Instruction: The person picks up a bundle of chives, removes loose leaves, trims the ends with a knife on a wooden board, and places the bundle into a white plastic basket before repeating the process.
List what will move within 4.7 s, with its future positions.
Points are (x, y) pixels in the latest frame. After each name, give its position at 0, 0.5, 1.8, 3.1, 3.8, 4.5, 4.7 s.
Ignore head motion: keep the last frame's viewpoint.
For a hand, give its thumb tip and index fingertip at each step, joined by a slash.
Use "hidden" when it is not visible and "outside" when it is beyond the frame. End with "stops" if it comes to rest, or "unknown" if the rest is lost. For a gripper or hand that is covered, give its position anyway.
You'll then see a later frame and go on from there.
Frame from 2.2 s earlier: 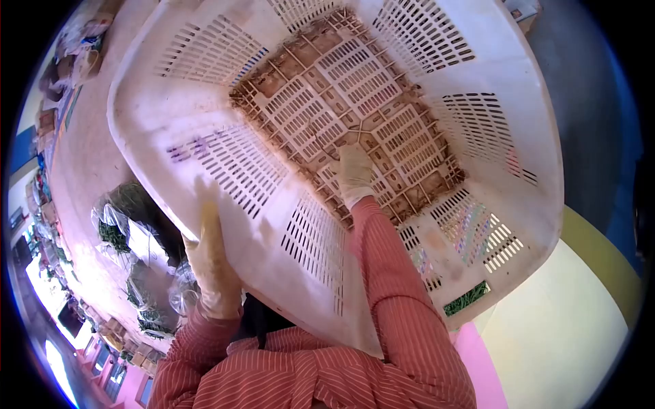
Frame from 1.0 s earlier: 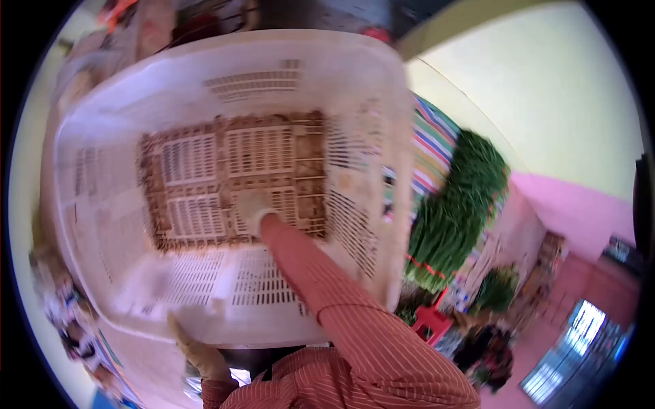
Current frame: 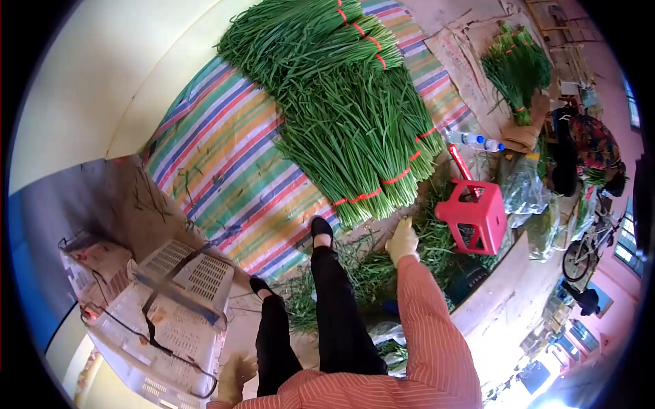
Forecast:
chive bundle with red band: (387, 151) (388, 151) (95, 356) outside outside outside outside
left hand: (234, 354)/(247, 355) (231, 334)/(242, 335) (102, 381)/(76, 360) outside outside stops
right hand: (389, 241)/(403, 223) (380, 182)/(408, 160) outside/(165, 385) unknown

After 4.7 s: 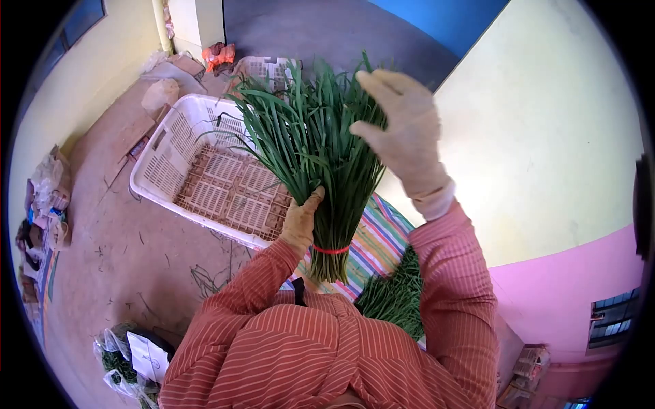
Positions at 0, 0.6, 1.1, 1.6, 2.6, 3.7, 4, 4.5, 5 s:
chive bundle with red band: (325, 172) (335, 190) (368, 211) (333, 175) (352, 197) (339, 247) (350, 267) (383, 255) (324, 204)
left hand: (319, 189)/(320, 181) (323, 207)/(325, 200) (353, 226)/(358, 223) (306, 145)/(326, 153) (352, 167)/(357, 119) (353, 218)/(374, 179) (362, 239)/(381, 203) (401, 274)/(385, 183) (328, 187)/(323, 154)
right hand: (360, 127)/(365, 83) (409, 153)/(405, 146) (471, 100)/(481, 84) (393, 229)/(424, 187) (338, 201)/(360, 159) (391, 234)/(378, 111) (391, 231)/(353, 168) (397, 196)/(388, 161) (373, 129)/(371, 110)

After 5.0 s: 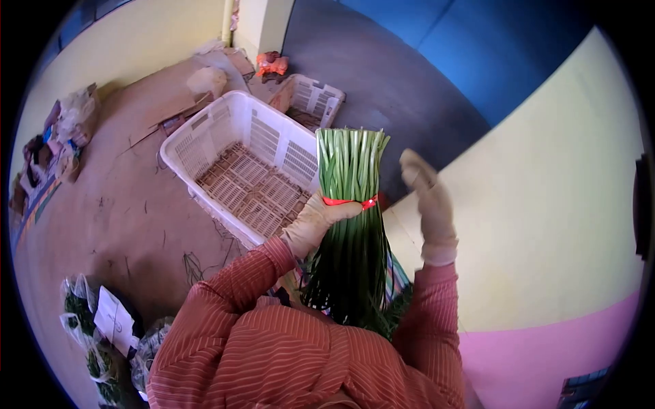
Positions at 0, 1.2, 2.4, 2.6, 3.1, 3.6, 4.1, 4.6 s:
chive bundle with red band: (350, 225) (252, 197) (237, 231) (243, 229) (238, 219) (213, 231) (179, 294) (164, 328)
left hand: (359, 211)/(360, 183) (213, 208)/(224, 184) (217, 230)/(223, 205) (228, 225)/(227, 200) (150, 248)/(157, 222) (144, 287)/(144, 260) (150, 309)/(147, 300) (128, 358)/(125, 332)
right hand: (407, 173)/(408, 157) (275, 239)/(246, 218) (237, 210)/(229, 198) (234, 202)/(230, 198) (357, 145)/(353, 136) (329, 167)/(324, 153) (215, 253)/(187, 218) (157, 304)/(149, 299)

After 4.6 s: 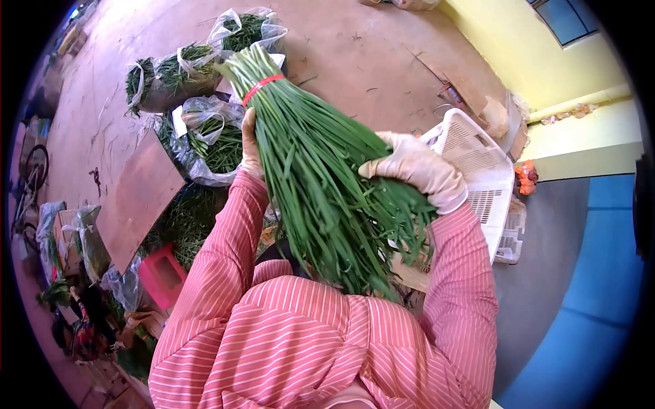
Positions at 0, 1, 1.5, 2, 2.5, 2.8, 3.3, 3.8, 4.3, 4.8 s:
chive bundle with red band: (312, 169) (241, 200) (224, 225) (172, 253) (114, 258) (115, 266) (134, 293) (134, 325) (118, 230) (130, 200)
left hand: (245, 110)/(277, 104) (181, 234)/(193, 208) (176, 276)/(180, 247) (153, 303)/(152, 279) (111, 312)/(109, 288) (118, 326)/(117, 302) (127, 342)/(126, 328) (125, 322)/(119, 326) (125, 222)/(109, 216) (144, 197)/(123, 190)
right hand: (360, 171)/(353, 152) (277, 242)/(250, 221) (273, 263)/(246, 205) (223, 262)/(186, 238) (141, 248)/(116, 246) (143, 277)/(123, 280) (107, 277)/(84, 258) (192, 222)/(185, 208) (185, 152)/(190, 147) (183, 140)/(188, 139)

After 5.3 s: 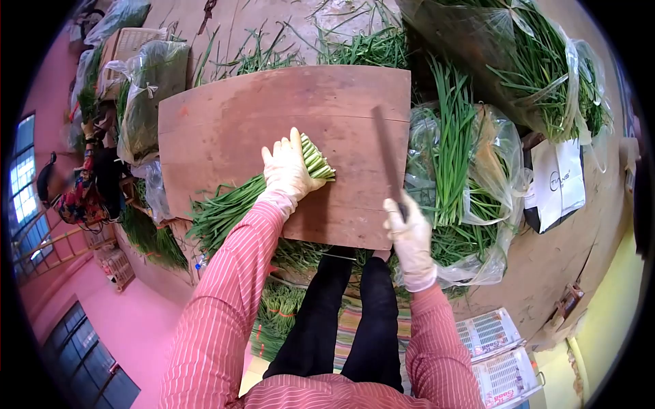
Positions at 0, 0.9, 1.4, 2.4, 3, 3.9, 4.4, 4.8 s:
cleaver with dark handle: (387, 153) (339, 159) (339, 168) (340, 162) (331, 180) (316, 172) (309, 156) (313, 157)
left hand: (319, 186)/(292, 129) (308, 197)/(280, 128) (318, 185)/(294, 142) (322, 201)/(291, 132) (318, 187)/(296, 143) (325, 183)/(298, 155) (320, 184)/(298, 152) (319, 183)/(299, 148)
right hand: (387, 203)/(396, 190) (350, 200)/(353, 195) (350, 197)/(356, 190) (350, 200)/(357, 195) (341, 210)/(349, 196) (342, 220)/(350, 202) (333, 196)/(338, 182) (335, 193)/(337, 192)

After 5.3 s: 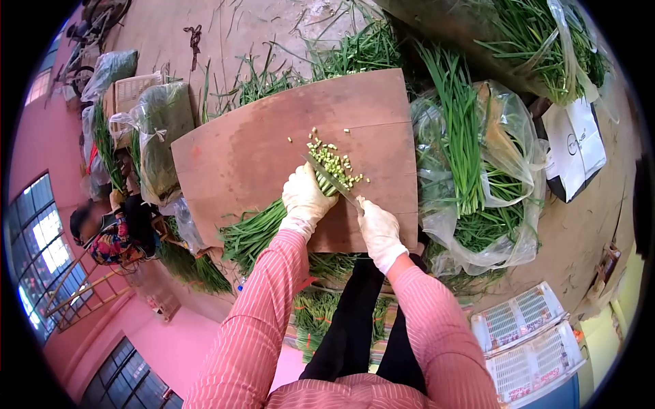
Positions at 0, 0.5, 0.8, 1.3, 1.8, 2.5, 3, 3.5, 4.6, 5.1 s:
chive bundle with red band: (278, 215) (277, 219) (278, 218) (279, 217) (278, 220) (314, 397) hidden hidden hidden hidden
cleaver with dark handle: (332, 180) (329, 179) (318, 165) (348, 186) (338, 163) (357, 199) stops
left hand: (336, 196)/(310, 167) (335, 196)/(309, 165) (336, 198)/(308, 163) (336, 199)/(307, 162) (334, 201)/(307, 165) (360, 373)/(286, 342) unknown
right hand: (360, 209)/(360, 209) (357, 206)/(360, 206) (347, 197)/(351, 197) (364, 208)/(369, 207) (357, 198)/(369, 196) outside/(240, 389) unknown

